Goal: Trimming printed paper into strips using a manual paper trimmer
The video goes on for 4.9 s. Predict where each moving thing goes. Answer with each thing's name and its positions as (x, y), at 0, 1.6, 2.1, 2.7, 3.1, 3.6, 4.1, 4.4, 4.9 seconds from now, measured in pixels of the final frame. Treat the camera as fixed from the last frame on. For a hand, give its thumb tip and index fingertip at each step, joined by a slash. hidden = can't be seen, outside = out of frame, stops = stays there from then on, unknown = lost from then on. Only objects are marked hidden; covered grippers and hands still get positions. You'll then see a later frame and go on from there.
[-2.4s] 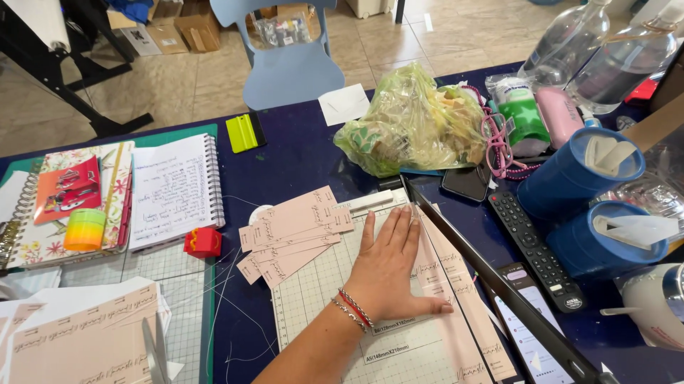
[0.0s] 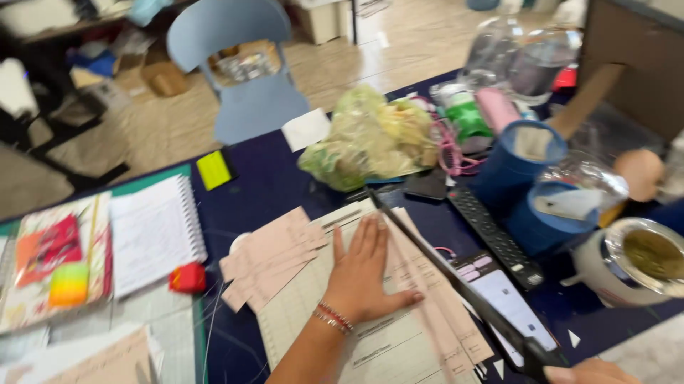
black paper trimmer blade arm: hidden hidden hidden (494, 316) (494, 321) (486, 337) (469, 352) (487, 346) (477, 344)
pink printed paper strip: (430, 304) (414, 292) (413, 293) (413, 294) (415, 294) (417, 296) stops

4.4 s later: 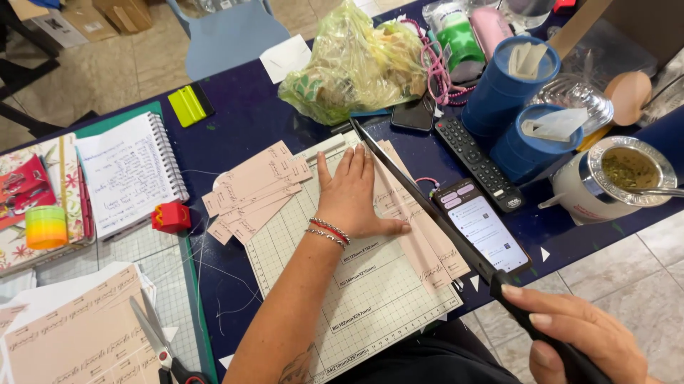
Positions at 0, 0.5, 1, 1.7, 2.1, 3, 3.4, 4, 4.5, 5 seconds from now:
black paper trimmer blade arm: (470, 254) (460, 257) (450, 261) (445, 263) (458, 253) (474, 218) (478, 221) (455, 239) (450, 248) (448, 250)
pink printed paper strip: (406, 219) (404, 222) (403, 221) (404, 221) (385, 212) (386, 217) (386, 217) (386, 200) (387, 194) (390, 194)
left hand: (413, 230)/(367, 153) (414, 231)/(369, 153) (417, 233)/(369, 155) (413, 236)/(367, 158) (404, 233)/(356, 175) (341, 102)/(345, 118) (338, 170)/(349, 148) (417, 241)/(393, 195) (421, 240)/(395, 190) (423, 239)/(396, 190)
right hand: (538, 335)/(534, 317) (524, 344)/(526, 335) (509, 346)/(510, 346) (491, 357)/(495, 344) (514, 337)/(513, 324) (559, 251)/(544, 240) (561, 260)/(545, 247) (528, 354)/(512, 322) (514, 348)/(493, 311) (511, 346)/(491, 325)

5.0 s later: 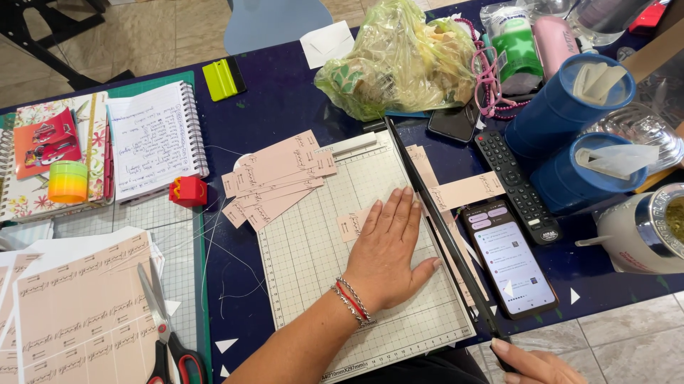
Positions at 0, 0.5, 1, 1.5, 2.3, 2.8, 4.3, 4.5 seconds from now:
pink printed paper strip: (415, 208) (414, 208) (413, 209) (415, 215) (413, 215) (413, 214) (337, 228) (311, 164)
left hand: (440, 259)/(420, 202) (441, 260)/(420, 202) (441, 260)/(420, 201) (439, 258)/(419, 201) (441, 258)/(419, 199) (440, 258)/(419, 200) (342, 227)/(347, 221) (304, 177)/(312, 160)
right hand: outside/(497, 361) outside/(507, 378) outside/(509, 382) (526, 381)/(514, 371) outside/(509, 375) outside/(508, 375) (477, 187)/(459, 177) (431, 153)/(404, 141)

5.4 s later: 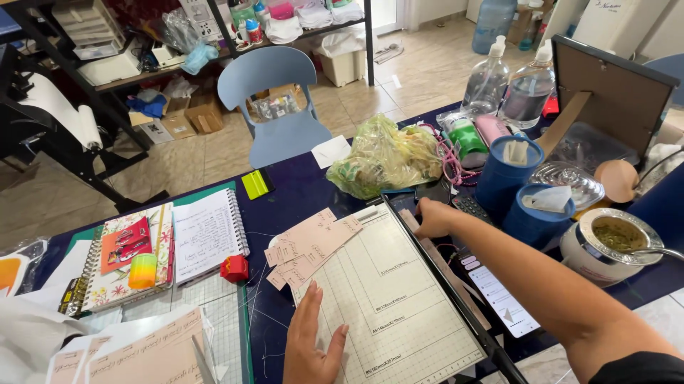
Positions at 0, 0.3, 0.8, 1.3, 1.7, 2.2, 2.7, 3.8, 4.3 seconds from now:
black paper trimmer blade arm: (457, 295) (457, 295) (457, 295) (457, 295) (457, 295) (457, 295) (457, 295) (479, 301) (470, 302)
short pink printed paper piece: hidden hidden (449, 159) (428, 148) (398, 189) (371, 260) (349, 250) (340, 234) (340, 234)
long pink printed paper strip: (449, 272) (444, 232) (437, 213) (442, 205) (410, 245) (355, 313) (318, 299) stops
long pink printed paper strip: (451, 274) (450, 239) (453, 235) (466, 211) (424, 259) (356, 334) (356, 293) (442, 281) (443, 279)
left hand: (344, 327)/(319, 289) (345, 325)/(324, 286) (450, 202)/(443, 195) (440, 191)/(439, 185) (406, 235)/(404, 223) (369, 315)/(356, 289) (337, 274)/(335, 253) (464, 330)/(445, 286) (473, 337)/(444, 286)
right hand: (416, 239)/(420, 215) (434, 203)/(433, 196) (435, 171)/(445, 144) (518, 194)/(510, 208) outside/(506, 350) (382, 226)/(387, 217) (401, 240)/(400, 225) outside/(521, 330) (536, 380)/(516, 343)

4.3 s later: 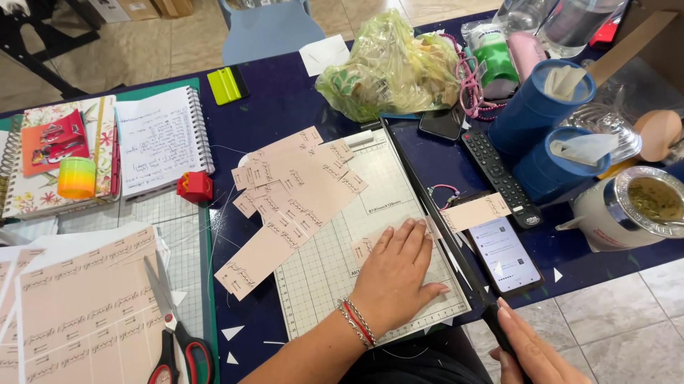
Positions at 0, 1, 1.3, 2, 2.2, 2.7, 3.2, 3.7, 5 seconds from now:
black paper trimmer blade arm: (457, 256) (455, 253) (455, 254) (457, 255) (456, 257) (454, 255) (453, 254) (453, 257) (485, 249)
long pink printed paper strip: (432, 227) (431, 226) (431, 227) (430, 233) (430, 234) (430, 233) (429, 232) (429, 233) (392, 213)
left hand: (451, 289)/(430, 233) (451, 289)/(431, 233) (451, 290)/(431, 233) (451, 288)/(432, 232) (450, 286)/(431, 232) (451, 288)/(433, 233) (451, 286)/(432, 232) (451, 288)/(432, 233) (430, 201)/(440, 211)
right hand: (512, 342)/(500, 306) (506, 345)/(499, 311) (508, 344)/(500, 312) (508, 349)/(504, 317) (510, 350)/(504, 318) (510, 351)/(503, 318) (509, 347)/(500, 318) (497, 345)/(494, 317) (560, 372)/(566, 317)

